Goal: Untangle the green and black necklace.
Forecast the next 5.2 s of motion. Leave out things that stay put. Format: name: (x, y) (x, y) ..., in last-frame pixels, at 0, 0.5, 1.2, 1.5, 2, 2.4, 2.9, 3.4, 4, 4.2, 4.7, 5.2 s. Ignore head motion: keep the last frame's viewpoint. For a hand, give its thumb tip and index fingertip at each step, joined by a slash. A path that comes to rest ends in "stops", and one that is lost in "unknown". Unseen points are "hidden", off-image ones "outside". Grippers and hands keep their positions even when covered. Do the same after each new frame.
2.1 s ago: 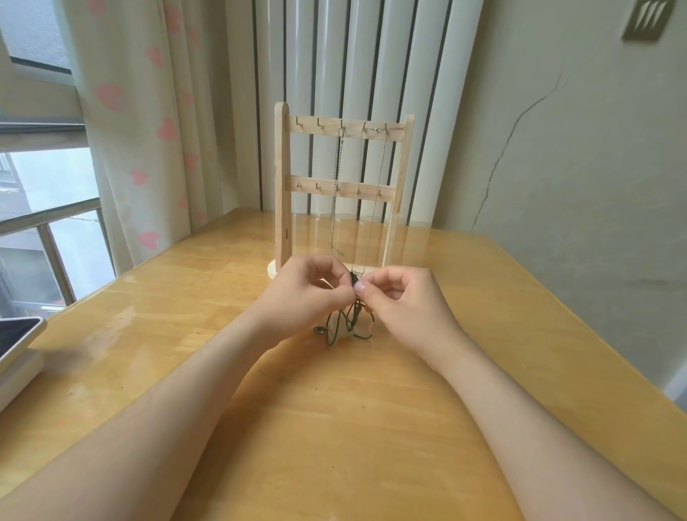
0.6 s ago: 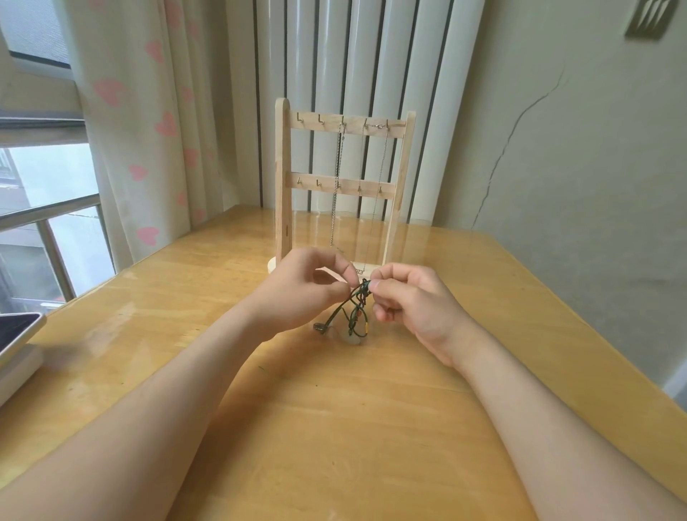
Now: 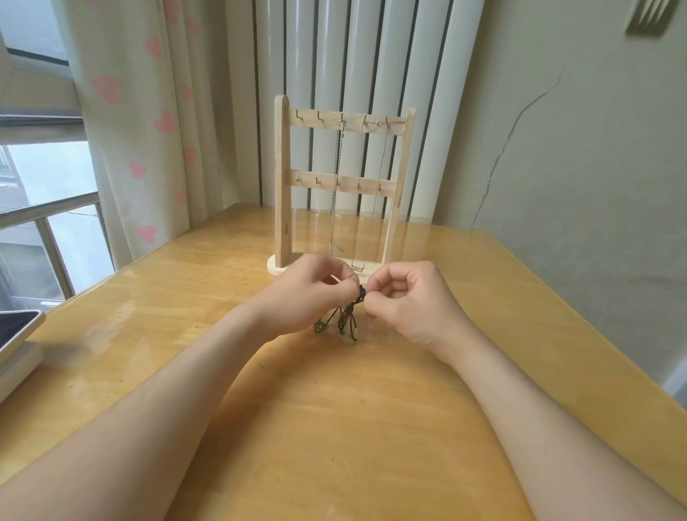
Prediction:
green cord necklace: (337, 316) (344, 305) (339, 314) (338, 312) (369, 282) (336, 298) (356, 281) (347, 289) (358, 293) (358, 290) (356, 295) (356, 300)
black cord necklace with jade pendant: (354, 304) (361, 285) (358, 298) (355, 294) (354, 296) (361, 299) (374, 285) (360, 294) (371, 297) (373, 295) (362, 306) (362, 312)
left hand: (358, 282)/(351, 297) (350, 273)/(341, 287) (364, 285)/(364, 287) (347, 275)/(354, 277) (352, 282)/(361, 299) (337, 280)/(350, 286) (326, 286)/(327, 285) (318, 303)/(329, 285) (340, 296)/(343, 306) (336, 287)/(343, 298) (338, 282)/(340, 307) (348, 294)/(351, 294)
right hand: (365, 300)/(367, 301) (386, 271)/(387, 279) (371, 278)/(365, 267) (375, 276)/(368, 276) (394, 266)/(400, 252) (381, 285)/(374, 285) (391, 268)/(392, 271) (375, 289)/(378, 289) (380, 291)/(383, 292) (384, 289)/(388, 291) (357, 304)/(363, 285) (364, 292)/(363, 293)

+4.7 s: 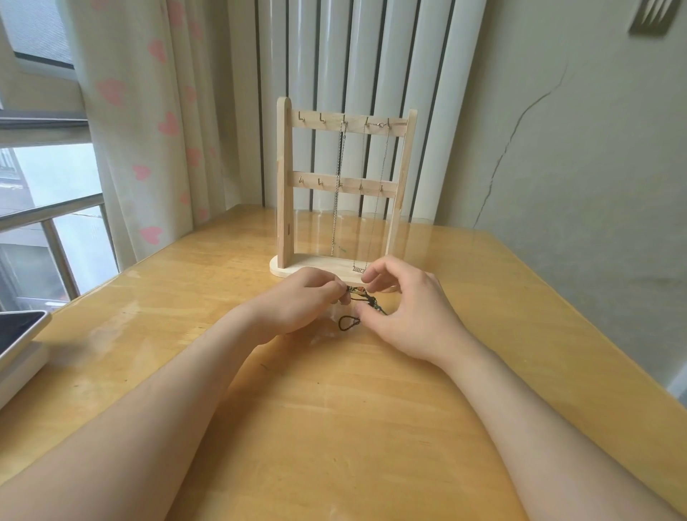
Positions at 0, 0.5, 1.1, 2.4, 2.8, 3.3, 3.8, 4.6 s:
green cord necklace: (359, 295) (359, 300) (353, 290) (366, 313) (363, 318) (373, 335) (362, 291) (360, 277)
black cord necklace with jade pendant: (364, 306) (364, 312) (365, 318) (369, 319) (377, 324) (386, 327) (360, 295) (347, 286)
left hand: (340, 283)/(342, 307) (350, 295)/(353, 294) (344, 275)/(340, 278) (331, 268)/(350, 297) (362, 299)/(359, 307) (382, 321)/(372, 322) (353, 281)/(343, 299) (339, 274)/(338, 299)
right hand: (359, 304)/(365, 286) (367, 293)/(366, 293) (366, 297)/(365, 288) (371, 281)/(373, 274) (368, 280)/(368, 275) (399, 316)/(385, 311) (380, 292)/(370, 278) (387, 269)/(381, 282)

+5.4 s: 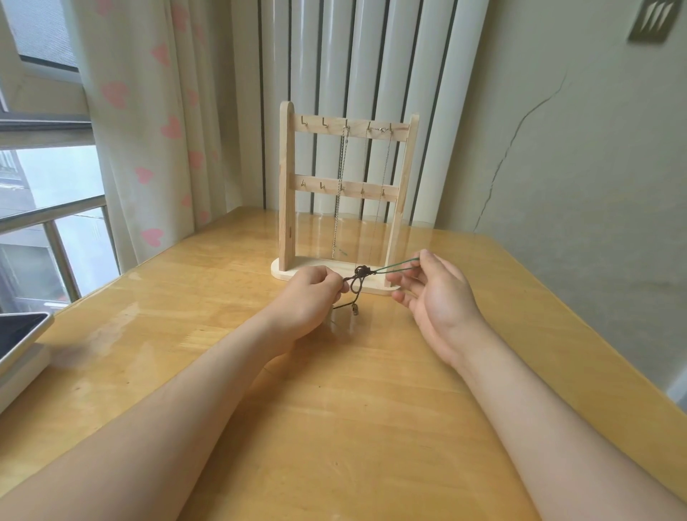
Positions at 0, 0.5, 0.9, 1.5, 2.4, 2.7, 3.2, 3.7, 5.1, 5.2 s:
green cord necklace: (381, 272) (379, 287) (344, 306) (351, 306) (349, 312) (355, 321) (360, 324) (362, 330) (351, 291) (352, 292)
black cord necklace with jade pendant: (360, 279) (368, 311) (360, 279) (363, 283) (355, 293) (362, 296) (365, 302) (364, 309) stops
left hand: (333, 278)/(343, 296) (373, 294)/(363, 306) (353, 282)/(356, 276) (348, 291)/(355, 275) (346, 275)/(348, 289) (354, 278)/(356, 291) (355, 288)/(358, 292) (358, 295)/(355, 302) (309, 252)/(324, 258) (308, 255)/(326, 262)
right hand: (422, 253)/(409, 267) (403, 252)/(402, 255) (365, 289)/(366, 293) (372, 299)/(369, 304) (388, 278)/(384, 293) (374, 288)/(372, 286) (372, 289)/(368, 288) (367, 292)/(363, 286) (374, 294)/(373, 306) (376, 295)/(374, 306)

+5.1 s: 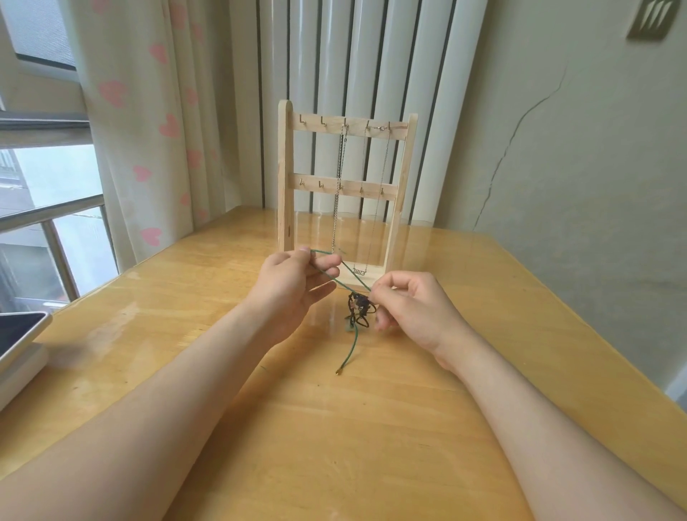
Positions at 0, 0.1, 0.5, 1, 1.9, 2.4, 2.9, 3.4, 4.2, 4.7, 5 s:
green cord necklace: (350, 290) (351, 291) (359, 326) (362, 325) (354, 324) (358, 321) (360, 322) (358, 314) (348, 304) (330, 311) (329, 321)
black cord necklace with jade pendant: (360, 308) (361, 309) (356, 306) (359, 298) (358, 305) (371, 297) (365, 289) (363, 275) (332, 283) (319, 282) (335, 274)
left hand: (307, 251)/(323, 257) (307, 254)/(325, 261) (360, 280)/(372, 270) (353, 277)/(355, 283) (344, 259)/(347, 265) (352, 281)/(361, 291) (351, 285)/(353, 293) (353, 273)/(347, 291) (328, 268)/(327, 290) (321, 268)/(323, 286) (339, 268)/(334, 283)
right hand: (373, 293)/(372, 305) (375, 294)/(373, 305) (369, 292)/(366, 290) (375, 282)/(370, 287) (372, 289)/(366, 297) (377, 273)/(371, 287) (363, 288)/(368, 270) (366, 292)/(381, 286) (351, 305)/(347, 311) (372, 271)/(391, 273) (340, 304)/(347, 315)

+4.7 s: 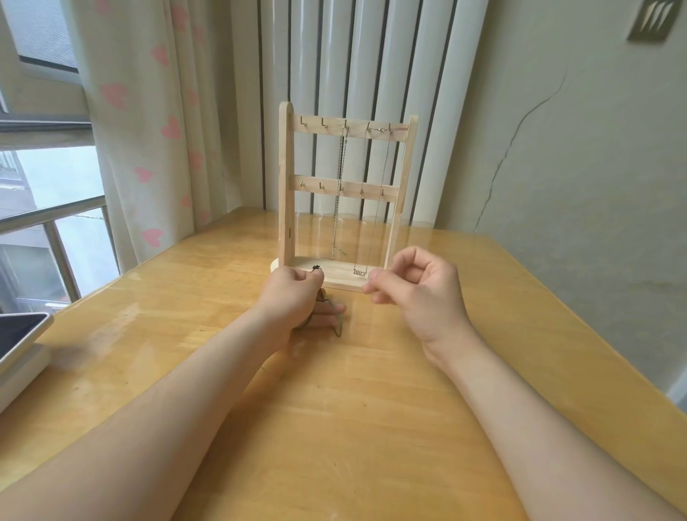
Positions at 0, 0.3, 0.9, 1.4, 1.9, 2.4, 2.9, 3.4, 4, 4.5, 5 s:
green cord necklace: (331, 313) (329, 322) (355, 300) (345, 347) (349, 351) (337, 329) (316, 327) (335, 332) (338, 336) (337, 336) (315, 328)
black cord necklace with jade pendant: (319, 284) (335, 275) (334, 299) (329, 298) (336, 287) (367, 276) (400, 259) (375, 274) (370, 276) (369, 309) (369, 309)
left hand: (321, 269)/(323, 287) (339, 270)/(335, 285) (310, 302)/(318, 290) (290, 282)/(308, 289) (339, 296)/(331, 300) (326, 271)/(324, 287) (293, 276)/(283, 288) (355, 272)/(364, 287) (366, 278)/(364, 287) (319, 261)/(327, 274) (310, 245)/(317, 243)
right hand: (372, 273)/(392, 274) (340, 305)/(347, 317) (403, 262)/(394, 267) (348, 304)/(363, 334) (346, 321)/(339, 306) (395, 283)/(373, 289) (416, 260)/(411, 276) (387, 271)/(383, 283) (374, 283)/(373, 299) (376, 308)/(380, 326) (331, 366)/(333, 361)

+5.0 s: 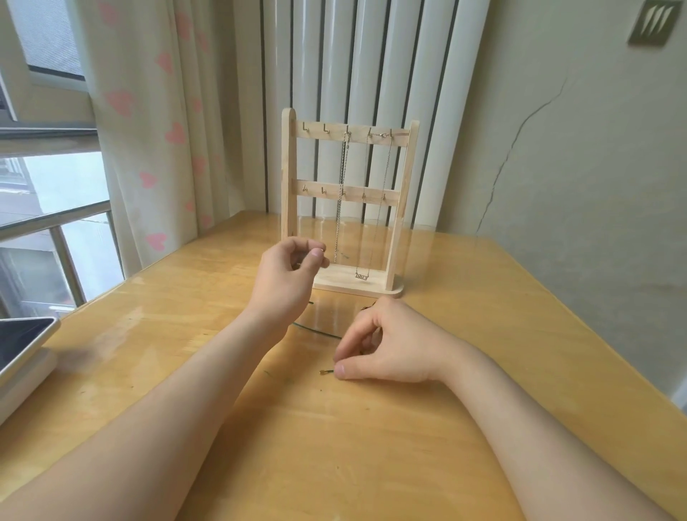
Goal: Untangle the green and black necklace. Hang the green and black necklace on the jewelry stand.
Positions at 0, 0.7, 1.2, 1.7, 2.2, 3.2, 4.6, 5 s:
green cord necklace: (318, 332) (330, 316) (335, 316) (337, 321) (345, 326) (333, 318) (320, 205) (309, 216)
left hand: (313, 250)/(320, 248) (349, 269)/(350, 270) (356, 274)/(357, 274) (357, 279)/(357, 279) (361, 282)/(362, 285) (335, 253)/(339, 259) (308, 113)/(309, 117) (317, 134)/(317, 135)
right hand: (334, 370)/(336, 364) (379, 278)/(364, 274) (373, 277)/(369, 274) (370, 275)/(367, 284) (375, 276)/(370, 296) (380, 258)/(377, 281) (345, 111)/(338, 129) (337, 135)/(332, 157)

